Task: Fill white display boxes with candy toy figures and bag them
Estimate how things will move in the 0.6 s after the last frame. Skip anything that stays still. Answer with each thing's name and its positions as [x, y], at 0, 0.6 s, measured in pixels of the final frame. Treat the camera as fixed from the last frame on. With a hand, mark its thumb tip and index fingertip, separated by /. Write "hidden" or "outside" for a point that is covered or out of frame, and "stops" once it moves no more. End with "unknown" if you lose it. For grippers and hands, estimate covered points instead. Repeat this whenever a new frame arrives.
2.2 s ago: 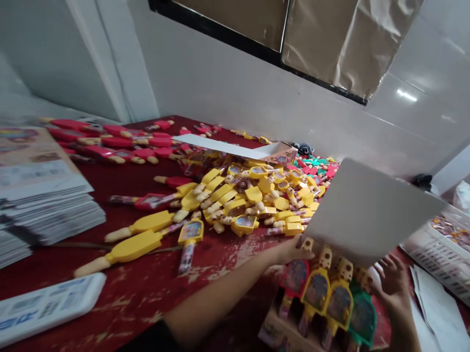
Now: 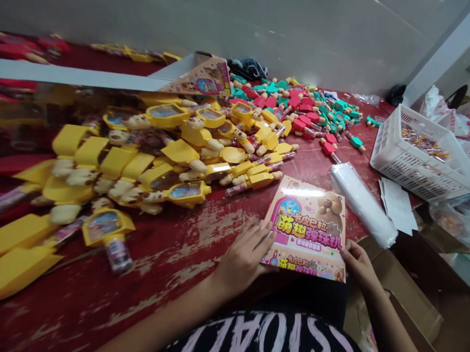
left hand: [278, 267]/[278, 235] [296, 172]/[293, 173]
right hand: [340, 249]/[346, 256] [325, 184]/[328, 187]

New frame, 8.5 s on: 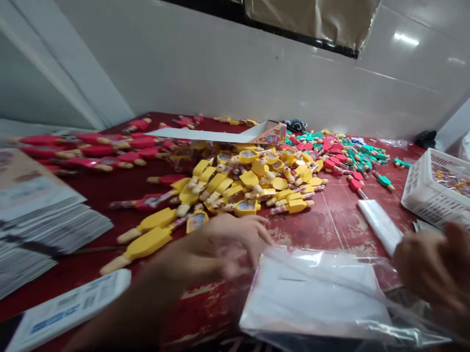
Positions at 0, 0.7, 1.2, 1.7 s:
printed candy display box: [312, 296] [304, 298] [309, 290] [336, 271]
clear plastic bag: [330, 293] [315, 302] [319, 289] [338, 264]
left hand: [251, 257]/[249, 274] [297, 260]/[309, 218] [302, 259]/[287, 255] [323, 265]/[329, 260]
right hand: [440, 220]/[424, 279] [296, 281]/[296, 281] [375, 275]/[374, 282] [368, 250]/[357, 251]

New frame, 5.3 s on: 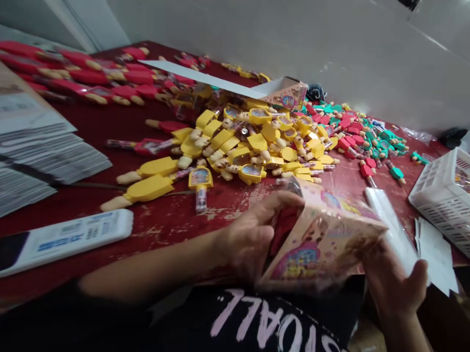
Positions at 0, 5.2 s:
left hand: [274, 237]/[302, 207] [284, 141]/[286, 123]

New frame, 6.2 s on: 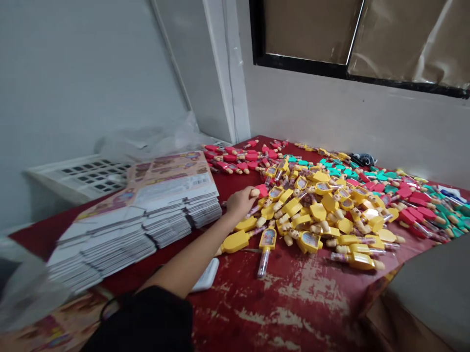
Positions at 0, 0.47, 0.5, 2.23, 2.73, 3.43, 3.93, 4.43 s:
printed candy display box: [419, 308] outside outside hidden [453, 334] [448, 331] outside [459, 337]
red candy toy figure: [261, 191] [301, 343] outside [421, 302] [407, 287] [406, 281] stops
red candy toy figure: [244, 208] [244, 208] [244, 208] [244, 208] [244, 208] [248, 209] [401, 342] [425, 326]
left hand: [258, 196]/[255, 190] [340, 293]/[340, 295] [343, 293]/[343, 295] unknown
right hand: [382, 311]/[383, 296] outside/[324, 304] outside/[318, 308] [403, 280]/[409, 282] [411, 299]/[415, 288] [412, 317]/[416, 334] [412, 351]/[398, 334] [428, 342]/[422, 343]

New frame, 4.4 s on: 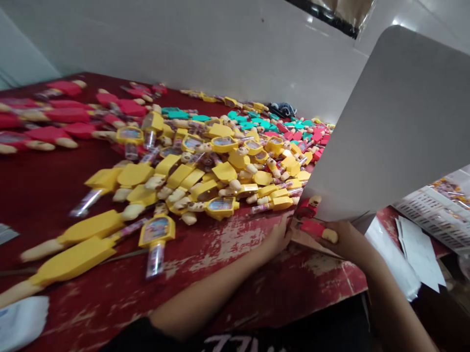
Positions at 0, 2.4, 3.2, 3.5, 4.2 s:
red candy toy figure: [314, 229] [306, 210] stops
red candy toy figure: hidden [312, 277] [300, 226] stops
left hand: [290, 233]/[294, 217] [305, 284]/[309, 269] [289, 235]/[287, 237] [276, 230]/[279, 220] [317, 279]/[331, 265]

